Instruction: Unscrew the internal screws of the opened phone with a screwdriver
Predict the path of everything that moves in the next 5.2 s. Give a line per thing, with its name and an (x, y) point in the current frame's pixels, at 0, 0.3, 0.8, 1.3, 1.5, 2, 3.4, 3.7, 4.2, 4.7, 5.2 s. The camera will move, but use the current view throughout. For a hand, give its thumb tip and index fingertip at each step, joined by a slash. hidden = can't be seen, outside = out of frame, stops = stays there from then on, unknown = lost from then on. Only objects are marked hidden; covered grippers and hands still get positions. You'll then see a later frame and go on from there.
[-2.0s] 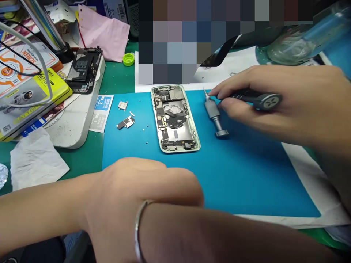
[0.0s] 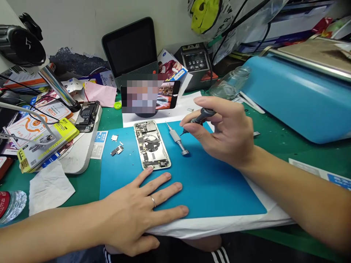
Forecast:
dark gray precision screwdriver: (196, 121) (194, 123) (191, 126) (188, 130) (188, 131) hidden (172, 146) (175, 145) (173, 150) stops
right hand: (184, 128)/(194, 103) (180, 130)/(193, 98) (178, 133)/(189, 104) (176, 138)/(184, 115) (177, 138)/(183, 118) unknown

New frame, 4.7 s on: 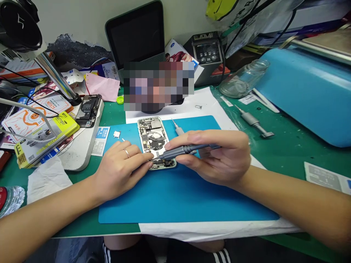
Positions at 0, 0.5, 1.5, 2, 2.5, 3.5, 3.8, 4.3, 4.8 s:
dark gray precision screwdriver: (184, 150) (184, 150) (183, 151) (182, 153) (183, 152) (180, 150) (179, 151) (180, 149) (182, 138)
left hand: (151, 162)/(152, 159) (150, 162)/(150, 160) (151, 163)/(152, 160) (150, 162)/(152, 158) (151, 163)/(152, 161) (150, 162)/(151, 161) (151, 162)/(151, 161) (154, 166)/(153, 156) (154, 170)/(153, 166)
right hand: (175, 161)/(181, 146) (173, 159)/(176, 152) (174, 161)/(175, 153) (175, 162)/(174, 153) (175, 161)/(175, 153) (173, 159)/(183, 139) (173, 161)/(182, 141) (173, 159)/(185, 130) (177, 146)/(195, 116)

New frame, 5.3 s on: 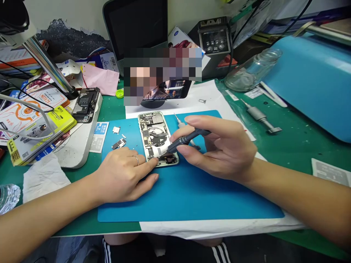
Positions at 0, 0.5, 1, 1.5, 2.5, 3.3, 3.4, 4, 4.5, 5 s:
dark gray precision screwdriver: (183, 140) (184, 138) (183, 136) (180, 138) (181, 138) (176, 142) (177, 142) (176, 142) (190, 142) (188, 151)
left hand: (157, 176)/(158, 162) (158, 176)/(158, 162) (158, 176)/(157, 162) (157, 176)/(157, 163) (158, 176)/(157, 163) (158, 176)/(157, 163) (158, 175)/(157, 163) (158, 176)/(158, 164) (156, 167)/(154, 157) (155, 165)/(155, 162)
right hand: (177, 147)/(193, 122) (178, 145)/(197, 116) (177, 143)/(191, 114) (175, 145)/(184, 118) (174, 148)/(191, 115) (171, 151)/(182, 124) (171, 151)/(182, 125) (171, 150)/(184, 125) (178, 154)/(207, 119) (175, 166)/(201, 131)

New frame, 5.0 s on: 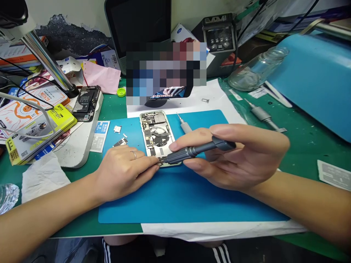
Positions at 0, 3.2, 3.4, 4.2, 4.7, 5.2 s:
dark gray precision screwdriver: (194, 151) (194, 142) (188, 139) (192, 147) (192, 150) (195, 148)
right hand: (178, 167)/(212, 131) (179, 155)/(211, 118) (178, 150)/(209, 119) (179, 159)/(207, 127) (178, 164)/(210, 129) (179, 163)/(216, 124)

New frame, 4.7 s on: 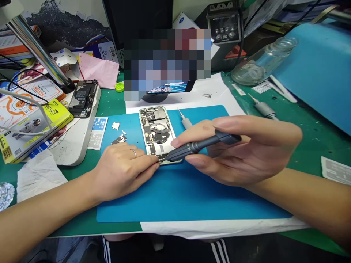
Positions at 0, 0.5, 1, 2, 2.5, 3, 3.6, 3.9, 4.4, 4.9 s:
dark gray precision screwdriver: (196, 147) (198, 145) (194, 135) (185, 136) (181, 140) (177, 143) (177, 140) stops
left hand: (157, 164)/(155, 162) (158, 165)/(157, 161) (156, 163)/(156, 158) (155, 167)/(158, 159) (156, 169)/(158, 161) (159, 174)/(161, 163) stops
right hand: (179, 162)/(219, 123) (179, 161)/(225, 118) (184, 146)/(220, 113) (177, 145)/(198, 119) (180, 150)/(188, 122) (178, 153)/(183, 126) (176, 152)/(190, 120) (174, 154)/(184, 125) (173, 155)/(186, 125) (176, 152)/(185, 125)

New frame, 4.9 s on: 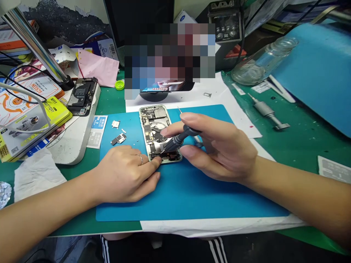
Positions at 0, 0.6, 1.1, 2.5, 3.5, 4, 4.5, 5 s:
dark gray precision screwdriver: (179, 138) (181, 140) (180, 143) (177, 146) (177, 147) (176, 144) stops
right hand: (177, 150)/(188, 122) (177, 151)/(188, 125) (173, 153)/(189, 129) (179, 156)/(187, 133) (177, 157)/(191, 134) (183, 149)/(187, 128) (178, 150)/(180, 129) (177, 150)/(168, 130)

